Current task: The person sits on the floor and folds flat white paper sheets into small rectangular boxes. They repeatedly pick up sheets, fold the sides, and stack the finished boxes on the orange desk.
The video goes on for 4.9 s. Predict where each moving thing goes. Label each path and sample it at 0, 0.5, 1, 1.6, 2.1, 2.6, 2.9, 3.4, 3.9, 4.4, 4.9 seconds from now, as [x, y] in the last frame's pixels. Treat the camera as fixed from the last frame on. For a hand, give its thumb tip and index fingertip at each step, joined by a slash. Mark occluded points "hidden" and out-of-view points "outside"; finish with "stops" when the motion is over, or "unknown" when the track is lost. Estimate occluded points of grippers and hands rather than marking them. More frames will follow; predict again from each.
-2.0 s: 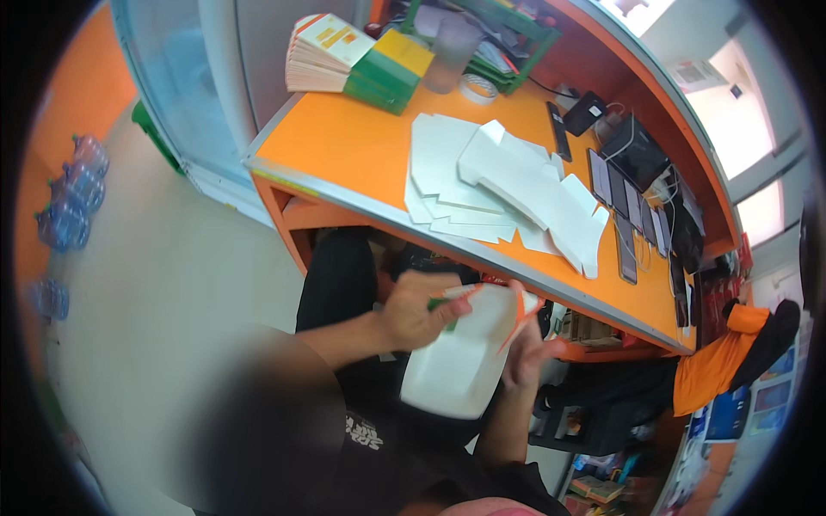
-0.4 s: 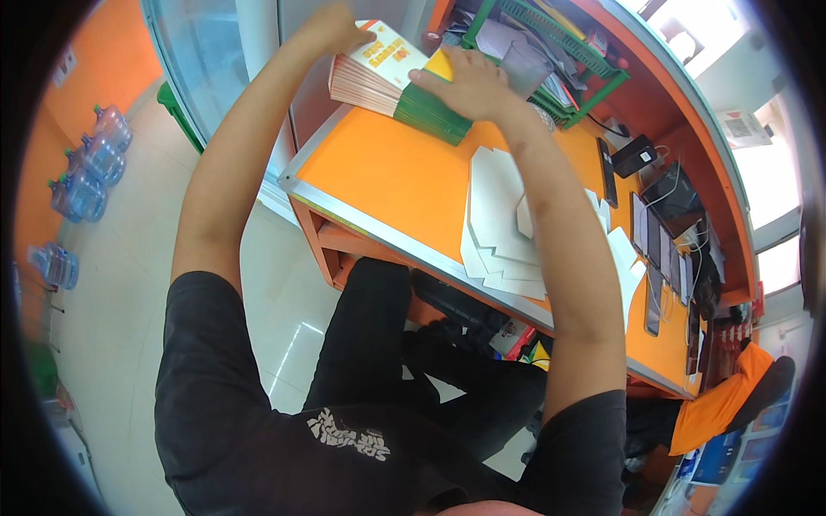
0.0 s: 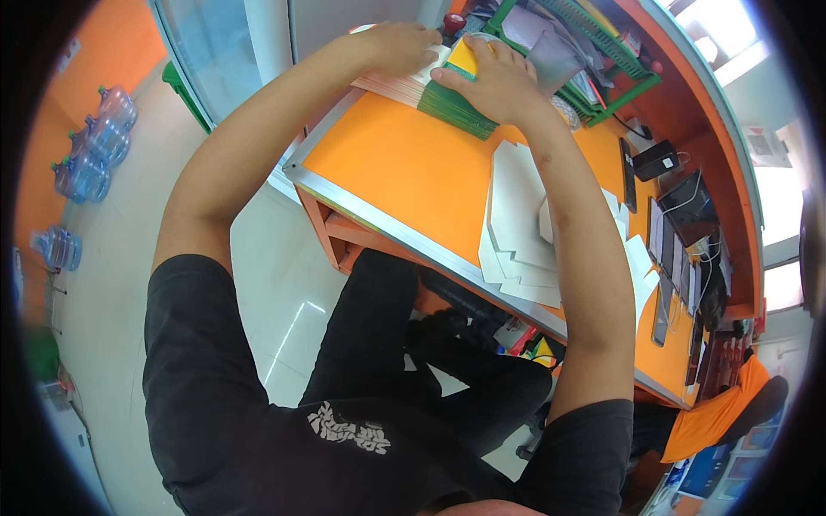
foldable printed paper box sheet: [627, 252] [627, 252] [627, 252] [627, 252] [627, 252] [627, 252] [616, 267] [606, 249] [625, 262] [606, 462] [527, 401]
left hand: [429, 57]/[435, 42] [420, 74]/[444, 50] [423, 45]/[435, 28] [502, 72]/[445, 24] [489, 64]/[427, 27] [558, 69]/[547, 26] [569, 249]/[565, 219] [578, 207]/[554, 198] [596, 214]/[581, 204] [566, 475]/[587, 474] [512, 386]/[508, 378]
right hand: [437, 76]/[469, 37] [425, 74]/[467, 37] [455, 234]/[460, 203] [525, 384]/[549, 393] [527, 382]/[548, 391] [528, 382]/[547, 389] [529, 386]/[545, 390] [536, 402]/[547, 401] [557, 263]/[569, 256] [537, 488]/[558, 498] [536, 410]/[548, 404]

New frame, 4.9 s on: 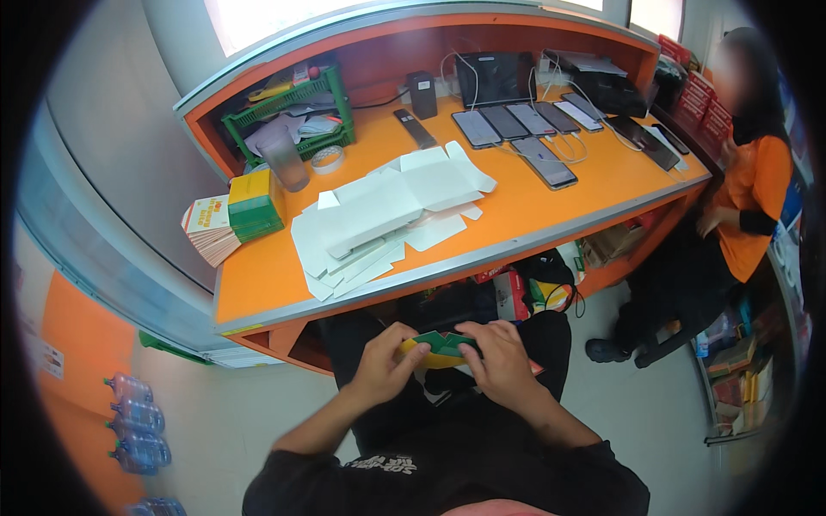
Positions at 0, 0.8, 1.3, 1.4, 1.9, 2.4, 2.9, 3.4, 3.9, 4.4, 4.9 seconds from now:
foldable printed paper box sheet: [441, 348] [444, 354] [434, 349] [434, 349] [435, 351] [434, 360] [440, 361] [440, 353] [437, 317] stops
left hand: [425, 347]/[419, 344] [431, 322]/[428, 320] [432, 332]/[433, 330] [429, 327]/[432, 326] [430, 326]/[434, 325] [441, 335]/[438, 327] [440, 335]/[440, 332] [414, 337]/[416, 332] [433, 309]/[435, 307] [441, 316]/[438, 310] [445, 321]/[445, 311]
right hand: [463, 348]/[464, 336] [459, 335]/[458, 327] [443, 329]/[444, 323] [442, 327]/[442, 320] [444, 327]/[443, 321] [440, 333]/[445, 325] [444, 337]/[446, 333] [455, 322]/[450, 327] [446, 322]/[453, 312] [448, 315]/[448, 309] [451, 315]/[450, 307]

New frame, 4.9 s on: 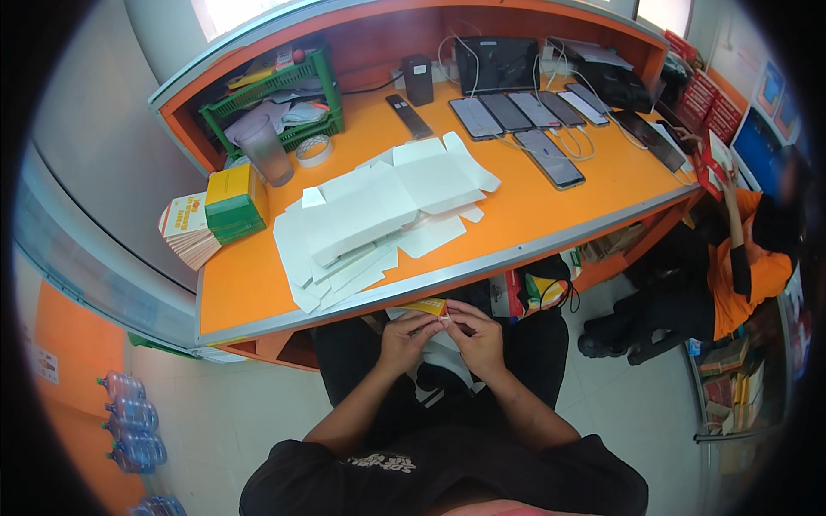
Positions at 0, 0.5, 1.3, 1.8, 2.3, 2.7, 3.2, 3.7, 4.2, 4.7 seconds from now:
foldable printed paper box sheet: [436, 325] [433, 324] [442, 319] [442, 328] [435, 343] [437, 349] [433, 336] [429, 335] [437, 343] [424, 345]
left hand: [440, 327]/[440, 317] [442, 323]/[440, 311] [462, 342]/[458, 327] [450, 326]/[451, 319] [447, 324]/[452, 317] [427, 313]/[441, 316] [443, 335]/[451, 326] [437, 321]/[441, 326] [440, 327]/[438, 322] [446, 338]/[443, 327]
right hand: [446, 323]/[446, 313] [446, 334]/[440, 319] [463, 320]/[462, 318] [462, 322]/[463, 318] [457, 330]/[455, 321] [476, 330]/[478, 299] [467, 329]/[481, 314] [458, 342]/[461, 330] [466, 324]/[467, 321] [460, 326]/[460, 323]

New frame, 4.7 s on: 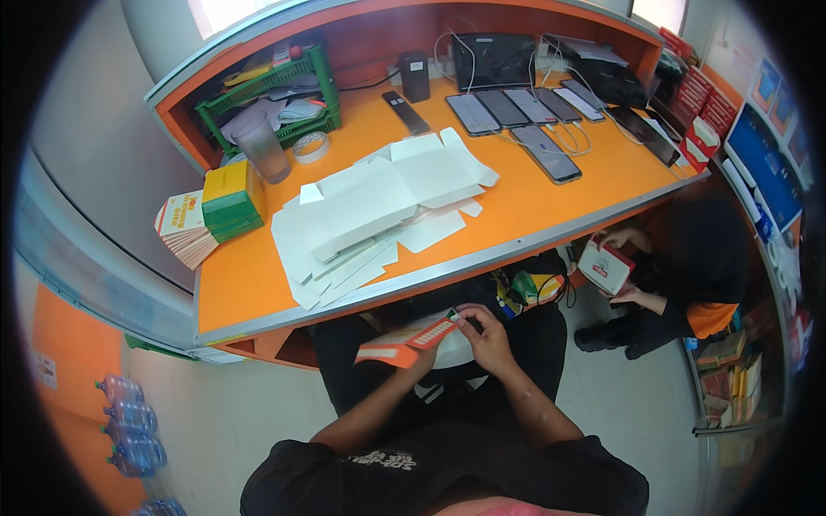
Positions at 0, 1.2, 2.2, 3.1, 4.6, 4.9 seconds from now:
foldable printed paper box sheet: [423, 341] [418, 338] [408, 325] [430, 322] [444, 341] [446, 349]
left hand: [445, 333]/[442, 322] [444, 326]/[440, 312] [430, 320]/[426, 312] [458, 357]/[460, 346] [450, 326]/[451, 316] [451, 329]/[452, 318]
right hand: [460, 321]/[459, 318] [465, 319]/[462, 314] [451, 324]/[450, 318] [443, 328]/[452, 310] [466, 327]/[467, 321] [468, 327]/[465, 321]

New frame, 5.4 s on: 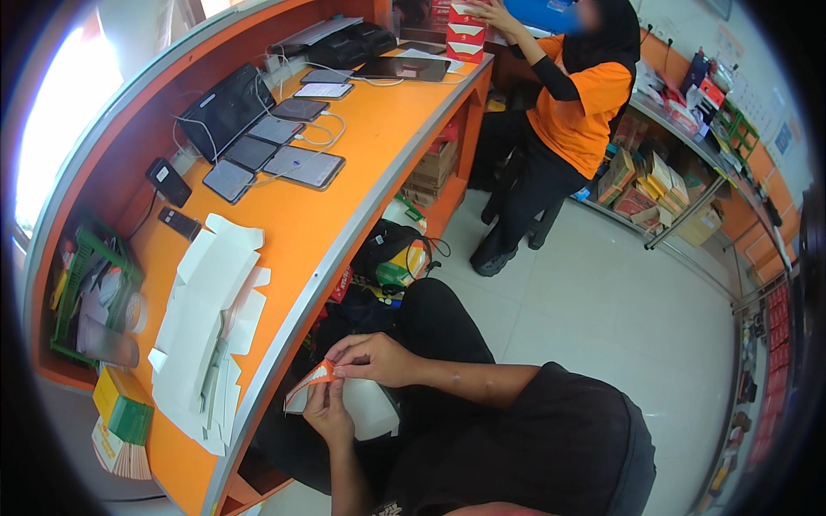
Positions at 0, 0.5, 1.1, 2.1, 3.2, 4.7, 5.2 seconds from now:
foldable printed paper box sheet: [346, 399] [342, 400] [342, 385] [338, 402] [335, 366] [369, 390] [377, 398]
left hand: [338, 379]/[330, 367] [335, 378]/[327, 369] [362, 389]/[356, 375] [311, 388]/[311, 393] [326, 389]/[329, 382] [328, 367]/[331, 371] [328, 364]/[346, 369]
right hand: [342, 374]/[336, 367] [337, 376]/[330, 368] [328, 357]/[326, 347] [341, 392]/[338, 384] [339, 382]/[343, 377] [361, 319]/[358, 334] [353, 333]/[374, 345]

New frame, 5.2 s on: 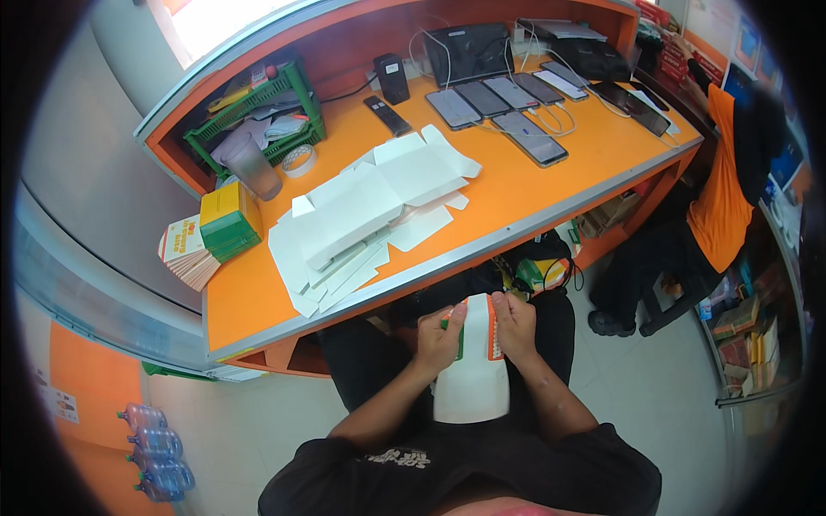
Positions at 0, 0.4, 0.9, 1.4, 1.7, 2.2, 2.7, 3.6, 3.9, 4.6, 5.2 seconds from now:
foldable printed paper box sheet: [472, 359] [478, 358] [439, 329] [320, 322] [207, 202] [210, 204] [213, 220] [200, 239] [214, 229] [212, 246] [207, 246]
left hand: [458, 305]/[464, 320] [457, 302]/[463, 322] [327, 293]/[378, 261] [218, 273]/[266, 244] [117, 194]/[140, 177] [163, 201]/[164, 204] [174, 226]/[169, 231] [208, 267]/[209, 245] [215, 251]/[214, 239] [204, 241]/[205, 235] [206, 246]/[213, 242]
right hand: [494, 294]/[501, 316] [498, 291]/[509, 312] [501, 316]/[455, 325] [398, 361]/[356, 267] [214, 206]/[212, 140] [210, 219]/[208, 167] [215, 240]/[208, 189] [205, 266]/[200, 221] [208, 242]/[213, 201] [204, 232]/[212, 208] [210, 229]/[217, 220]

